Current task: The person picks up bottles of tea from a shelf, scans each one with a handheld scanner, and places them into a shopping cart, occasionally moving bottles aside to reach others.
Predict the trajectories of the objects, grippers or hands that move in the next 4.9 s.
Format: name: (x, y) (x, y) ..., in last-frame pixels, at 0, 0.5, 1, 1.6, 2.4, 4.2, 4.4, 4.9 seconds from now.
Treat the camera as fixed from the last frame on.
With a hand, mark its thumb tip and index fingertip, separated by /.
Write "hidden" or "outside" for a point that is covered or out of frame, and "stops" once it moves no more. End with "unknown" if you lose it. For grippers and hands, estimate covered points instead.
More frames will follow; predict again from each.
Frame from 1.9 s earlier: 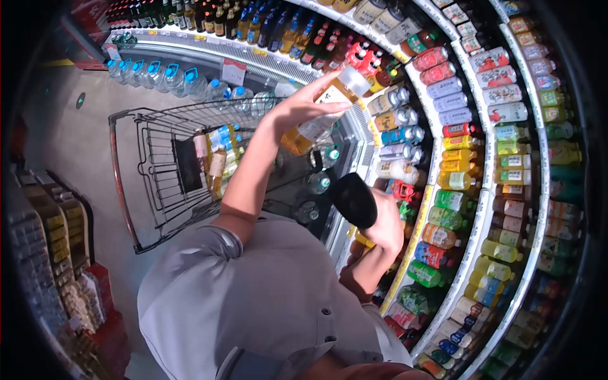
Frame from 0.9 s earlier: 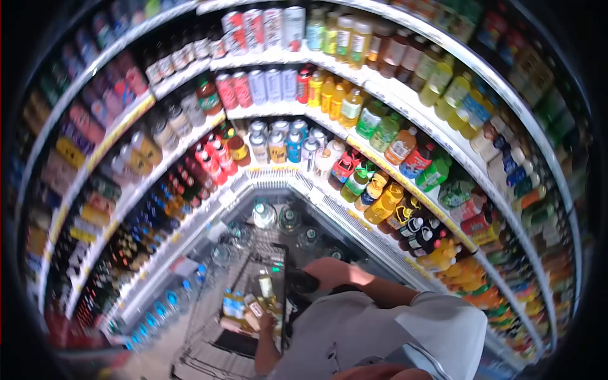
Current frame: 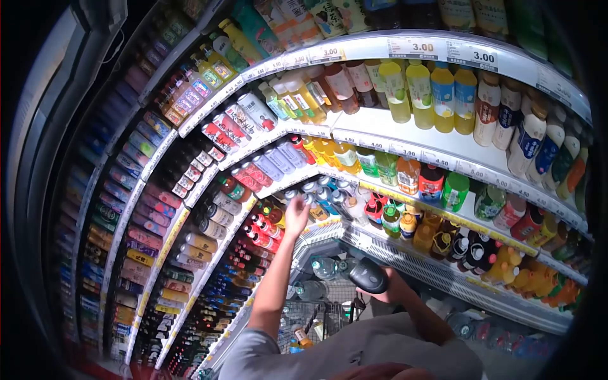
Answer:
black handheld barcode scanner: (368, 276) (406, 257) (403, 249) (339, 269) (265, 341) (288, 346) (308, 325) (352, 280)
yellow tea bottle with white label: (304, 98) (304, 98) (308, 102) (264, 251) (243, 334) (326, 356) (317, 354) hidden
left hand: (306, 204)/(302, 200) (314, 94)/(291, 98) (316, 99)/(298, 93) (236, 255)/(250, 234) (223, 338)/(226, 326) (323, 359)/(325, 359) (320, 350)/(321, 350) (294, 212)/(285, 211)
right hand: (359, 296)/(359, 280) (404, 275)/(404, 253) (401, 265)/(405, 245) (329, 284)/(322, 266) (264, 354)/(264, 342) (292, 355)/(291, 346) (313, 337)/(309, 326) (352, 292)/(349, 280)

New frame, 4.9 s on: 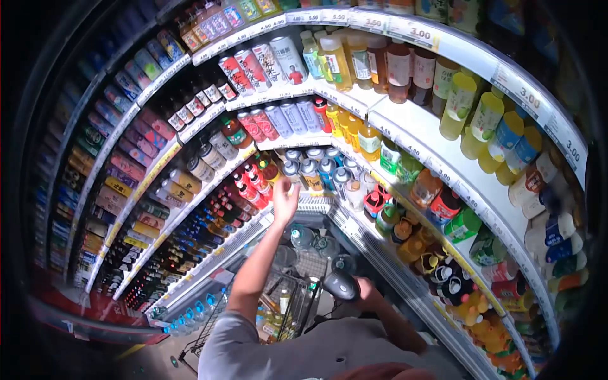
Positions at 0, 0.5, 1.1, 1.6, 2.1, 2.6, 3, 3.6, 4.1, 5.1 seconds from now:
black handheld barcode scanner: (340, 286) (390, 277) (368, 272) (324, 287) (259, 323) (249, 342) (243, 346) (252, 342) (262, 339) (346, 305)
wire shopping cart: (271, 309) (271, 309) (271, 309) (271, 309) (271, 309) (271, 309) (271, 309) (271, 309) (271, 309) (256, 326)
yellow tea bottle with white and green label: (335, 63) (336, 64) (311, 90) (268, 262) (240, 310) (242, 329) (240, 331) (278, 328) (276, 304) (276, 304)
left hand: (297, 185)/(287, 181) (349, 61)/(327, 55) (308, 95)/(302, 87) (243, 265)/(258, 248) (216, 318)/(223, 306) (219, 333)/(224, 325) (216, 332)/(223, 326) (263, 324)/(265, 328) (275, 317)/(280, 319) (290, 319)/(275, 319)
right hand: (336, 300)/(337, 285) (383, 288)/(384, 275) (367, 290)/(368, 277) (310, 300)/(304, 283) (257, 338)/(254, 325) (256, 347)/(247, 342) (248, 350)/(241, 345) (256, 353)/(256, 344) (265, 349)/(264, 340) (343, 317)/(346, 309)

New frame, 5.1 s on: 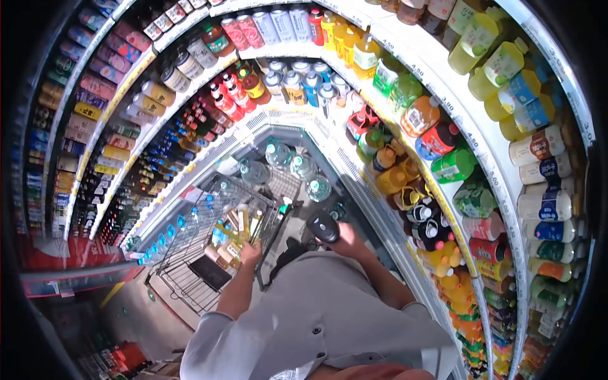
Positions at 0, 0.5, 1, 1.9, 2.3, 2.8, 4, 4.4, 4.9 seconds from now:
black handheld barcode scanner: (323, 226) (323, 212) (323, 183) (326, 188) (321, 184) (338, 163) (351, 215) (334, 234) (307, 225)
drink bottle with lime-green label: outside outside outside outside outside (269, 98) (293, 205) (273, 222) (242, 211)
left hand: (260, 240)/(245, 240) (270, 235)/(250, 237) (260, 174)/(255, 174) outside outside (249, 87)/(243, 63) (277, 203)/(267, 181) (267, 210)/(263, 194) (239, 198)/(236, 186)
right hand: (319, 240)/(323, 231) (324, 225)/(326, 215) (315, 198)/(320, 186) (312, 191)/(319, 190) (303, 190)/(313, 185) (316, 166)/(334, 135) (332, 230)/(325, 203) (330, 246)/(328, 235) (313, 237)/(305, 228)

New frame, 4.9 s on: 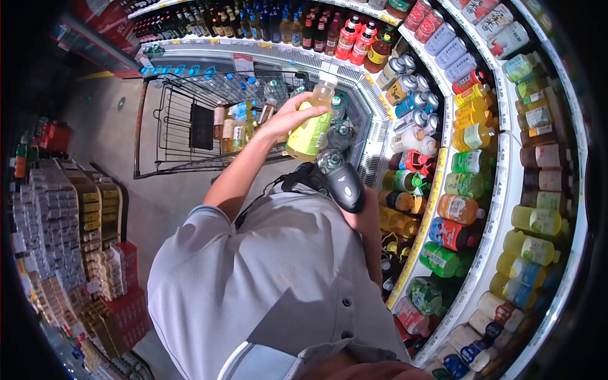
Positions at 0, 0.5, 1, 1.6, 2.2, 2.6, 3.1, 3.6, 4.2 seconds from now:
black handheld barcode scanner: (345, 187) (348, 142) (349, 120) (380, 149) (376, 189) (380, 181) (377, 188) (363, 203) (345, 183)
drink bottle with lime-green label: (312, 121) (307, 97) (317, 80) (517, 58) (531, 81) (529, 84) stops
left hand: (325, 110)/(325, 100) (316, 85)/(311, 88) (324, 68)/(320, 68) (527, 66)/(522, 50) (529, 92)/(527, 66) (518, 91)/(519, 74) (500, 87)/(502, 74) (297, 128)/(296, 114) (243, 145)/(237, 147)
right hand: (338, 201)/(340, 188) (331, 147)/(340, 140) (340, 129)/(349, 119) (364, 152)/(379, 146) (368, 180)/(375, 180) (366, 181)/(372, 180) (363, 189)/(379, 191) (353, 208)/(360, 207) (331, 187)/(338, 182)

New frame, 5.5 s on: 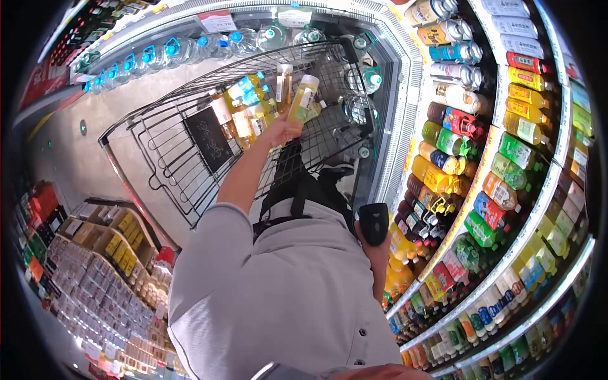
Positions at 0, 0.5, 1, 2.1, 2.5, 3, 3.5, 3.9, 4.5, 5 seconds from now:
black handheld barcode scanner: (373, 223) (390, 201) (423, 220) (442, 259) (449, 263) (446, 240) (447, 195) (459, 196) (454, 211) (472, 212)
yellow tea bottle with white and green label: (302, 103) (345, 184) (411, 282) (465, 304) (473, 285) (438, 215) (439, 171) (480, 168) (508, 208) (504, 195)
left hand: (297, 124)/(298, 113) (309, 203)/(329, 137) (369, 254)/(401, 209) (420, 264)/(428, 229) (432, 220)/(447, 204) (396, 146)/(421, 159) (419, 144)/(423, 119) (443, 108)/(473, 121) (479, 150)/(478, 148) (508, 174)/(502, 168)
right hand: (358, 223)/(367, 222) (357, 199)/(371, 178) (398, 219)/(421, 191) (433, 268)/(440, 258) (443, 271)/(449, 262) (440, 257)/(441, 240) (429, 197)/(441, 176) (436, 194)/(458, 172) (444, 209)/(455, 193) (466, 219)/(463, 189)

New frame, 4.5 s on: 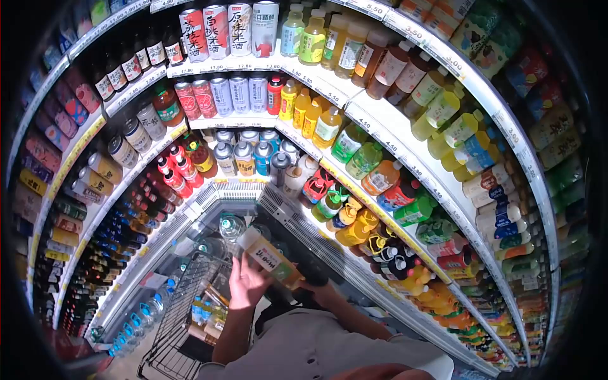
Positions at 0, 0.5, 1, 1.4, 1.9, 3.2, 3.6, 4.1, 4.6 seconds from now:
black handheld barcode scanner: (313, 275) (329, 255) (335, 259) (364, 262) (376, 251) (301, 275) (258, 322) (268, 333) (287, 337)
wire shopping cart: (195, 318) (195, 318) (195, 318) (195, 318) (195, 318) (195, 318) (192, 360) (197, 343) (214, 337)
yellow tea bottle with white and green label: (270, 258) (290, 241) (292, 200) (346, 52) (345, 56) hidden hidden hidden hidden
left hand: (232, 257)/(252, 244) (249, 244)/(273, 229) (296, 201)/(279, 185) (353, 63)/(339, 41) (353, 72)/(340, 56) (247, 354)/(238, 353) (241, 345)/(242, 347) (238, 339)/(241, 340) (233, 329)/(217, 332)
right hand: (297, 286)/(298, 267) (320, 270)/(306, 254) (335, 268)/(334, 242) (362, 273)/(363, 250) (375, 262)/(375, 245) (309, 295)/(303, 278) (261, 333)/(260, 325) (264, 342)/(267, 336) (277, 346)/(287, 337)

